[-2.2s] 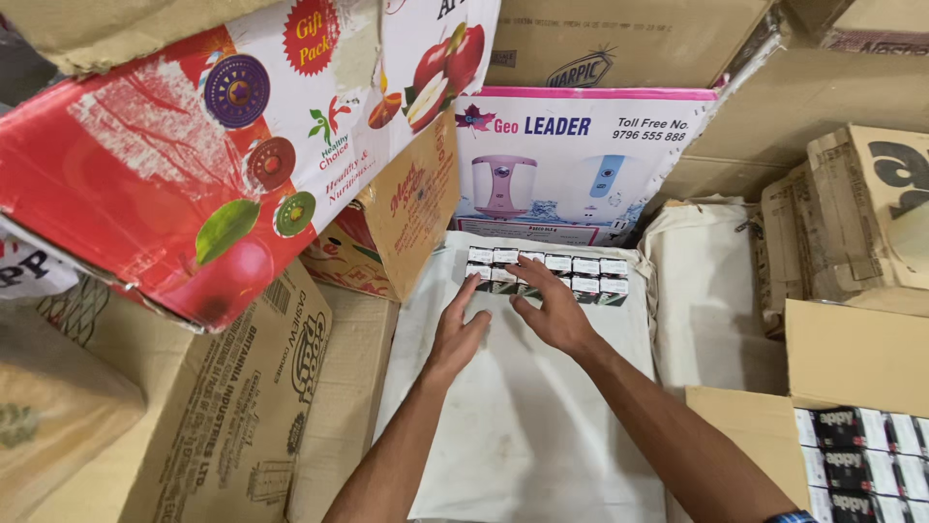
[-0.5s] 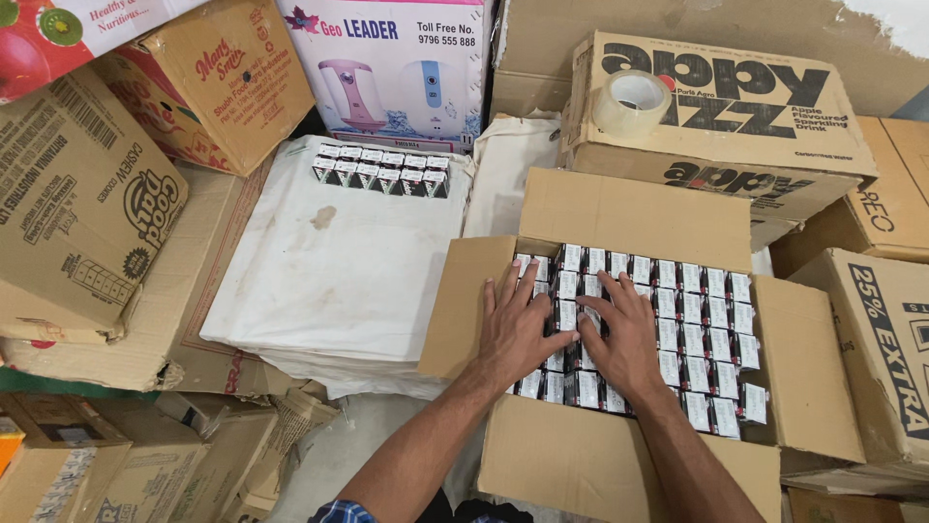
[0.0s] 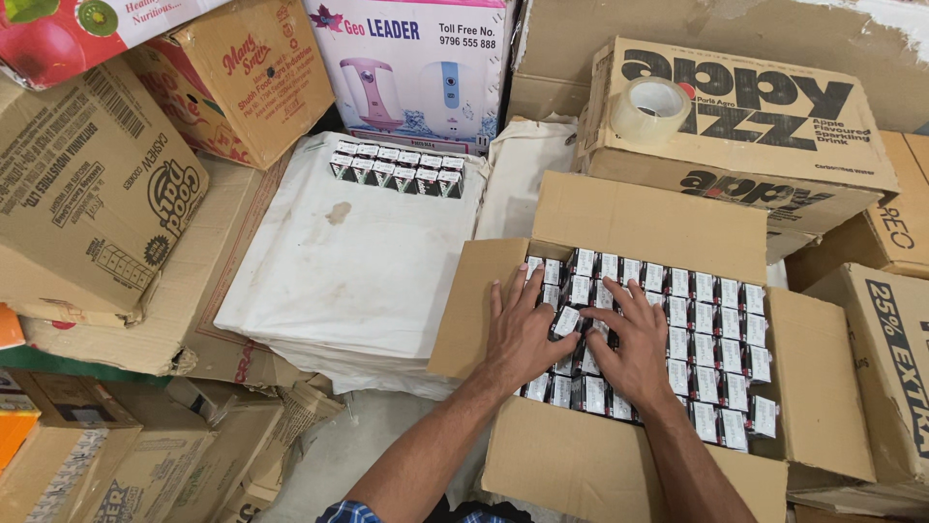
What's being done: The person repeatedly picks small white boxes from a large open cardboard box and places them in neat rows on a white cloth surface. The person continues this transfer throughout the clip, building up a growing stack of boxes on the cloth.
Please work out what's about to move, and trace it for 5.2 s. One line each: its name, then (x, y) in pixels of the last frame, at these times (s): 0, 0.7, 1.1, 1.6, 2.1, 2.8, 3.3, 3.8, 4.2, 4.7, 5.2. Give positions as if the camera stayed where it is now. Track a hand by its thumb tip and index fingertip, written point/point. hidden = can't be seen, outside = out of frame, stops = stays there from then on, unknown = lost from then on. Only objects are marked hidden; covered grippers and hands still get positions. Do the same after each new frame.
small black-and-white drink carton: (566, 323) (512, 269) (437, 231) (443, 211) (448, 195) stops
small black-and-white drink carton: (578, 289) (578, 289) (578, 289) (578, 289) (578, 289) (578, 289) (578, 289) (578, 289) (579, 292) (567, 286) (462, 247)
left hand: (576, 339)/(548, 324) (504, 279)/(492, 263) (425, 217)/(429, 210) (407, 190)/(427, 198) (412, 178)/(433, 189) (419, 218)/(422, 191) (495, 276)/(505, 240) (581, 325)/(567, 284) (576, 329)/(561, 294) (556, 321)/(549, 282) (454, 241)/(456, 233)
right hand: (595, 334)/(580, 317) (515, 294)/(523, 244) (439, 244)/(437, 214) (453, 220)/(449, 201) (454, 199)/(456, 175) (460, 197)/(468, 171) (566, 265)/(553, 239) (597, 306)/(598, 279) (579, 315)/(590, 279) (563, 308)/(582, 274) (443, 268)/(461, 223)

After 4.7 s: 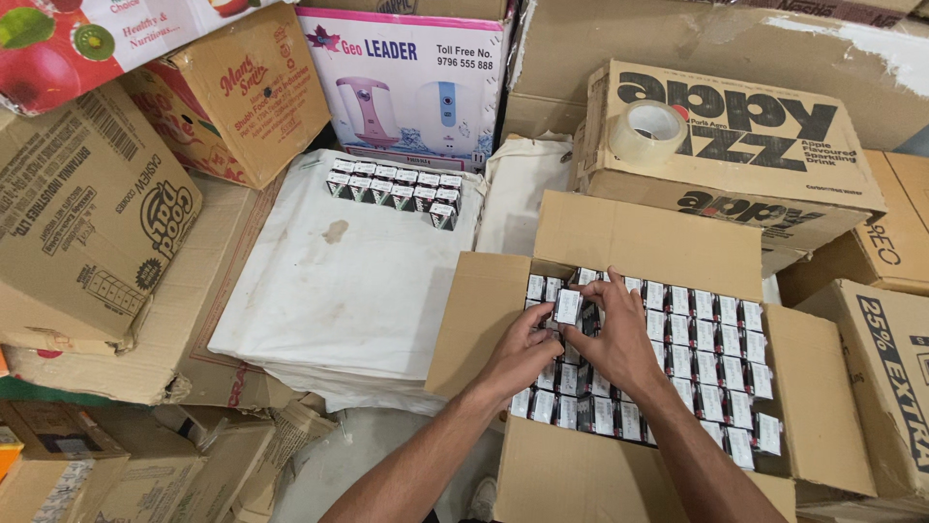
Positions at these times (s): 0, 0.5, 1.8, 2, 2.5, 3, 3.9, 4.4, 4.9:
small black-and-white drink carton: (568, 308) (463, 270) (418, 214) stops
left hand: (560, 346)/(551, 305) (456, 266)/(457, 257) (389, 211)/(404, 214) (390, 206)/(405, 211) (392, 201)/(407, 211) (399, 207)/(407, 206) (439, 275)/(453, 229) (573, 325)/(575, 279) (593, 324)/(571, 280)
right hand: (565, 331)/(583, 296) (445, 293)/(462, 247) (423, 222)/(425, 200) (427, 222)/(429, 202) (434, 228)/(437, 204) (425, 222)/(439, 191) (481, 267)/(481, 231) (580, 310)/(586, 268) (581, 307)/(580, 268)

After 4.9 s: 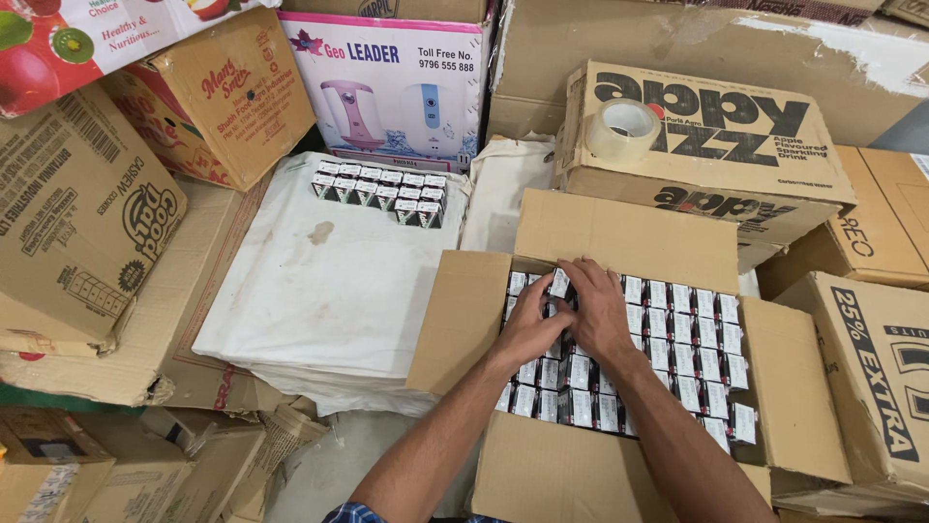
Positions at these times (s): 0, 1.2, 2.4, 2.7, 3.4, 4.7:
small black-and-white drink carton: (559, 283) (401, 242) (389, 214) stops
small black-and-white drink carton: (591, 284) (591, 284) (591, 284) (591, 284) (591, 284) (572, 280)
left hand: (570, 317)/(550, 276) (392, 241)/(378, 239) (365, 212)/(376, 218) (365, 220)/(367, 214) (361, 247)/(376, 210) (575, 297)/(558, 275)
right hand: (562, 303)/(559, 264) (397, 254)/(399, 224) (394, 219)/(389, 208) (395, 221)/(388, 205) (406, 245)/(421, 206) (579, 312)/(580, 293)

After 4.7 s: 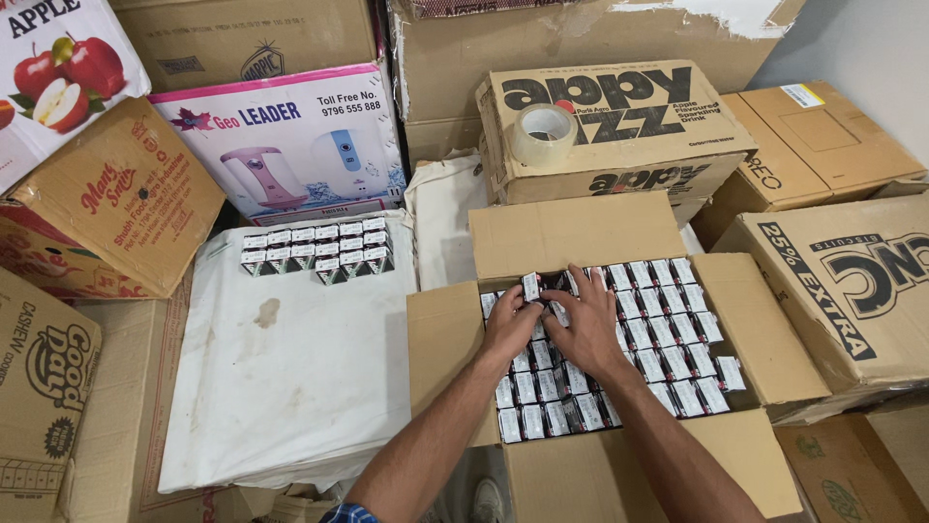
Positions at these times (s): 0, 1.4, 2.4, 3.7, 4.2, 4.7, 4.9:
small black-and-white drink carton: (531, 288) (361, 297) (292, 280) (300, 273) stops
left hand: (540, 305)/(516, 286) (345, 301)/(326, 280) (261, 288)/(275, 286) (261, 312)/(267, 261) (405, 319)/(422, 257) (527, 338)/(538, 296) (544, 338)/(539, 297)
right hand: (548, 318)/(542, 298) (365, 313)/(360, 284) (300, 288)/(296, 274) (318, 292)/(322, 246) (488, 310)/(489, 262) (574, 323)/(573, 302) (572, 333)/(571, 318)

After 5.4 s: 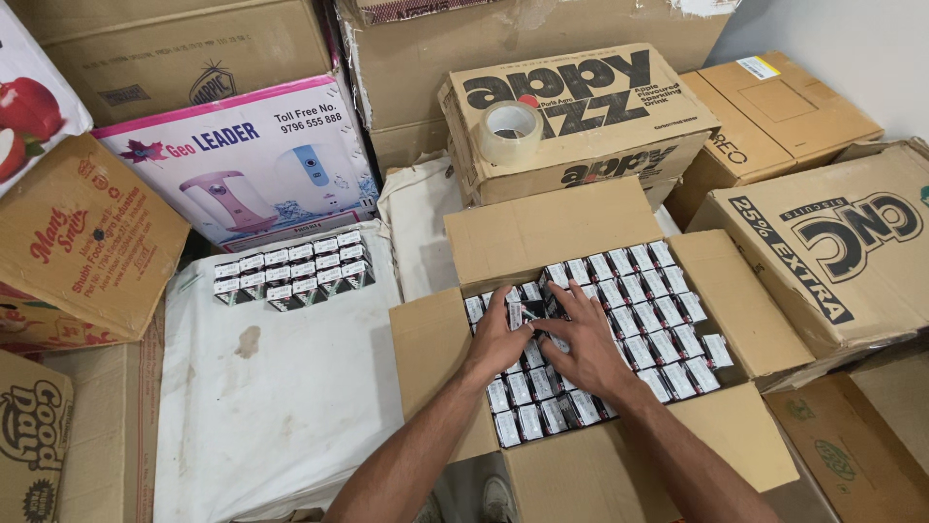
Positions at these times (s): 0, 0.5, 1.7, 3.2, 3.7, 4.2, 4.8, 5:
small black-and-white drink carton: (518, 314) (497, 297) (265, 343) (251, 305) stops
small black-and-white drink carton: (557, 341) (557, 341) (557, 341) (557, 341) (557, 341) (548, 341) (537, 341) (528, 341)
left hand: (526, 323)/(506, 285) (488, 307)/(472, 267) (229, 354)/(238, 346) (242, 349)/(242, 308) (329, 365)/(336, 299) (503, 368)/(514, 309) (545, 364)/(524, 316) (544, 358)/(519, 313)
right hand: (542, 340)/(528, 328) (497, 323)/(512, 312) (266, 349)/(258, 331) (274, 322)/(269, 288) (385, 348)/(379, 297) (539, 354)/(526, 325) (558, 365)/(545, 350) (555, 366)/(536, 351)

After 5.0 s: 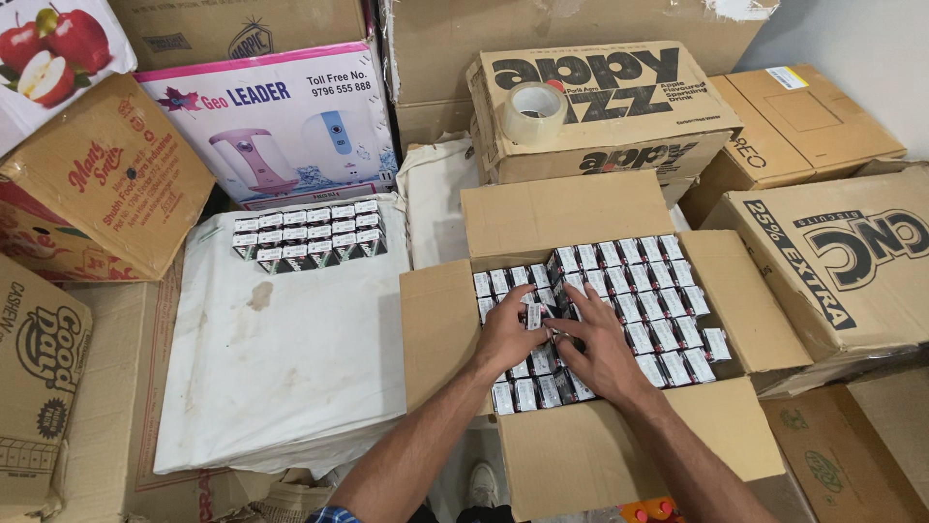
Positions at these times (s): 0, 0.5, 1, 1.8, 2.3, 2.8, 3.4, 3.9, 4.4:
small black-and-white drink carton: (534, 317) (513, 288) (398, 289) (247, 291) (241, 265) stops
left hand: (549, 332)/(528, 288) (514, 302)/(485, 252) (392, 299)/(374, 264) (242, 309)/(232, 289) (242, 293)/(229, 271) (240, 285)/(224, 267) (244, 285)/(241, 241) (396, 270)/(398, 228) (530, 330)/(539, 299)
right hand: (559, 339)/(542, 324) (534, 305)/(539, 287) (406, 303)/(400, 268) (261, 300)/(253, 278) (247, 270)/(241, 251) (252, 269)/(243, 250) (302, 267)/(299, 236) (483, 276)/(478, 240) (572, 324)/(564, 305)

